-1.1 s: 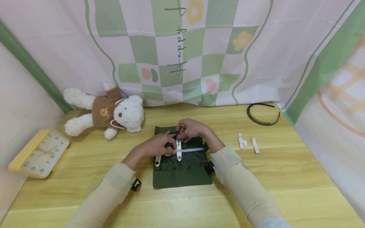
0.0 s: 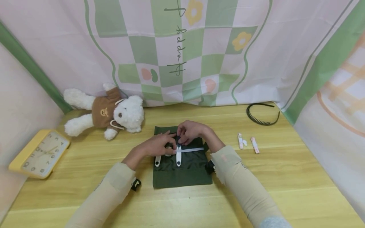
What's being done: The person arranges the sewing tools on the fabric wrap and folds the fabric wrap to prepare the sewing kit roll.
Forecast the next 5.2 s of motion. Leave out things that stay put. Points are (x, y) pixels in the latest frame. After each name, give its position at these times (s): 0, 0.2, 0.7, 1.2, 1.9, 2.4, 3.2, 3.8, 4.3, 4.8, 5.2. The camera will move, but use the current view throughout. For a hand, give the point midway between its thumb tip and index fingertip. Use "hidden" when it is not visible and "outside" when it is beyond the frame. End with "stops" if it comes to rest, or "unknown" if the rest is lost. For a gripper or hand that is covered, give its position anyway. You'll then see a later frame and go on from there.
long pink and white clip: (240, 141) (240, 141) (240, 141) (240, 141) (240, 141) (240, 141) (240, 141) (241, 141) (240, 140) (236, 139) (228, 133)
left hand: (184, 152) (184, 152) (185, 148) (187, 146) (189, 148) (191, 148) (191, 147) (192, 150) stops
right hand: (186, 139) (187, 139) (193, 132) (206, 127) (221, 127) (230, 129) (243, 131) (245, 137) (244, 137) (240, 134) (233, 128)

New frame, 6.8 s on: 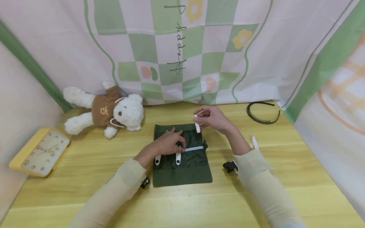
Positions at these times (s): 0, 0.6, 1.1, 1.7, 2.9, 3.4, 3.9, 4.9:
long pink and white clip: (197, 124) (190, 129) (186, 134) (185, 140) (186, 141) (186, 142) (186, 145) (187, 151)
right hand: (201, 117) (195, 123) (193, 129) (192, 135) (193, 135) (192, 136) (192, 139) (192, 144)

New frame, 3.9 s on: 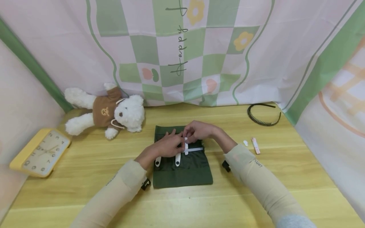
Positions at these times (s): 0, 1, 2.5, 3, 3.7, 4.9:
small white clip: (246, 143) (246, 143) (246, 143) (246, 143) (246, 143) (241, 137)
left hand: (191, 151) (192, 150) (198, 145) stops
right hand: (192, 140) (192, 145) (229, 131) (243, 131) (253, 138) (248, 137)

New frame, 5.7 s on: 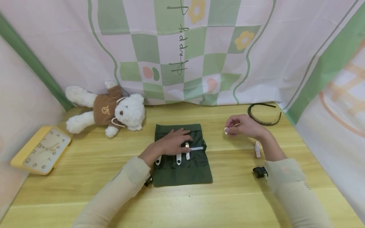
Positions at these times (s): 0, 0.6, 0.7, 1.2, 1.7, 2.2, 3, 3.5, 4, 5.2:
small white clip: (226, 131) (211, 132) (208, 132) (201, 131) (196, 137) (194, 138) (193, 137) (193, 137) (193, 140) (192, 143)
right hand: (233, 130) (218, 131) (216, 131) (209, 130) (203, 135) (201, 137) (201, 136) (200, 136) (200, 139) (200, 141)

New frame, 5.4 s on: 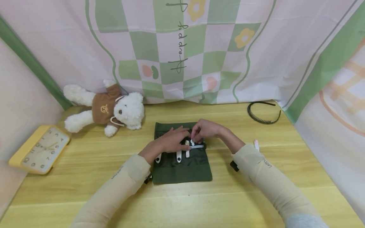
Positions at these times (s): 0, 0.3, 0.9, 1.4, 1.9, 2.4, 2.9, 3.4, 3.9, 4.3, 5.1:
long pink and white clip: (257, 146) (257, 146) (257, 146) (257, 146) (257, 146) (257, 146) (257, 146) (257, 147) (253, 146) (244, 138) (230, 134)
right hand: (200, 140) (201, 138) (210, 130) (229, 127) (249, 126) (263, 130) (262, 135) (261, 139) (260, 140) (255, 134) (241, 127)

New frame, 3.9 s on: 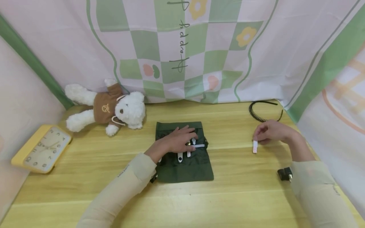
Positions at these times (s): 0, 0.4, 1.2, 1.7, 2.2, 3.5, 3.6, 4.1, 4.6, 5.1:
long pink and white clip: (255, 146) (247, 139) (232, 134) (224, 129) (213, 125) (203, 135) (202, 135) (202, 135) (201, 137) (200, 138)
right hand: (262, 140) (256, 133) (242, 127) (233, 123) (223, 119) (210, 128) (211, 128) (210, 129) (208, 131) (207, 133)

